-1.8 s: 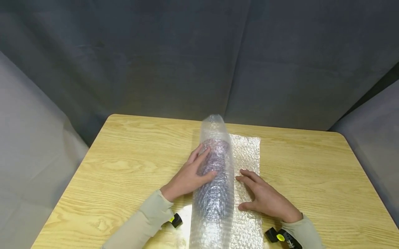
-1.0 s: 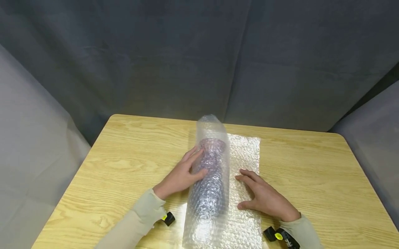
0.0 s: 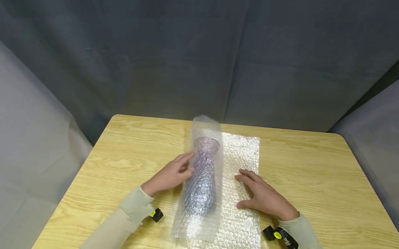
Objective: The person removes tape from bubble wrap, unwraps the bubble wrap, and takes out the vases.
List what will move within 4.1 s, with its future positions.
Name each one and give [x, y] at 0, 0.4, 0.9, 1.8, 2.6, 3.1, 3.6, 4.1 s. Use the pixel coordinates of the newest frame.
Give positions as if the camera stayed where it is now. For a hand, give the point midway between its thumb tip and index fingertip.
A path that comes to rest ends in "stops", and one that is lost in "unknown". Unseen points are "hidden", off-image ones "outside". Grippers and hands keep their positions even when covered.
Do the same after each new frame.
pink and grey ribbed glass vase: [203, 176] [200, 176] [200, 176] [200, 177] [197, 176] [193, 175] [189, 174] [185, 173]
clear bubble wrap sheet: [217, 185] [215, 185] [215, 185] [215, 186] [213, 186] [212, 185] [210, 185] [208, 184]
left hand: [200, 160] [196, 160] [197, 160] [219, 174] [211, 174] [203, 172] [193, 171] [186, 169]

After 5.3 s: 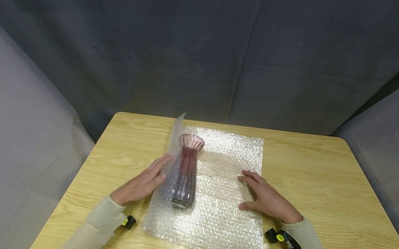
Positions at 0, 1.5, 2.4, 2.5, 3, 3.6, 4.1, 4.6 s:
clear bubble wrap sheet: [208, 183] [202, 182] [197, 184] stops
left hand: [176, 164] [157, 159] [153, 151] [153, 149] [156, 144] [160, 140] [165, 143] unknown
right hand: [242, 190] [242, 189] [248, 188] [249, 187] [257, 183] [274, 178] [288, 168] [299, 163]

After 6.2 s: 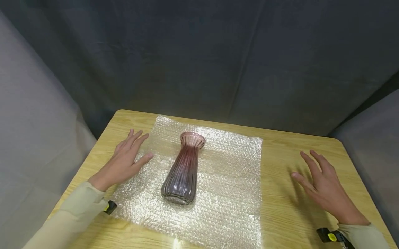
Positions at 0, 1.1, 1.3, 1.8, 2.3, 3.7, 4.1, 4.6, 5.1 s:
right hand: [301, 161] [297, 164] [297, 164] [293, 166] [291, 167] [286, 169] [278, 171] [272, 172] [267, 174]

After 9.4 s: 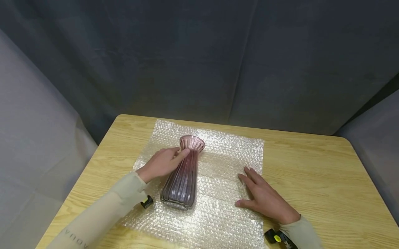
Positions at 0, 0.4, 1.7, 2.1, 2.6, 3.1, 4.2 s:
pink and grey ribbed glass vase: [184, 173] [184, 173] [184, 173] [182, 173] [181, 173] [177, 174] [173, 181]

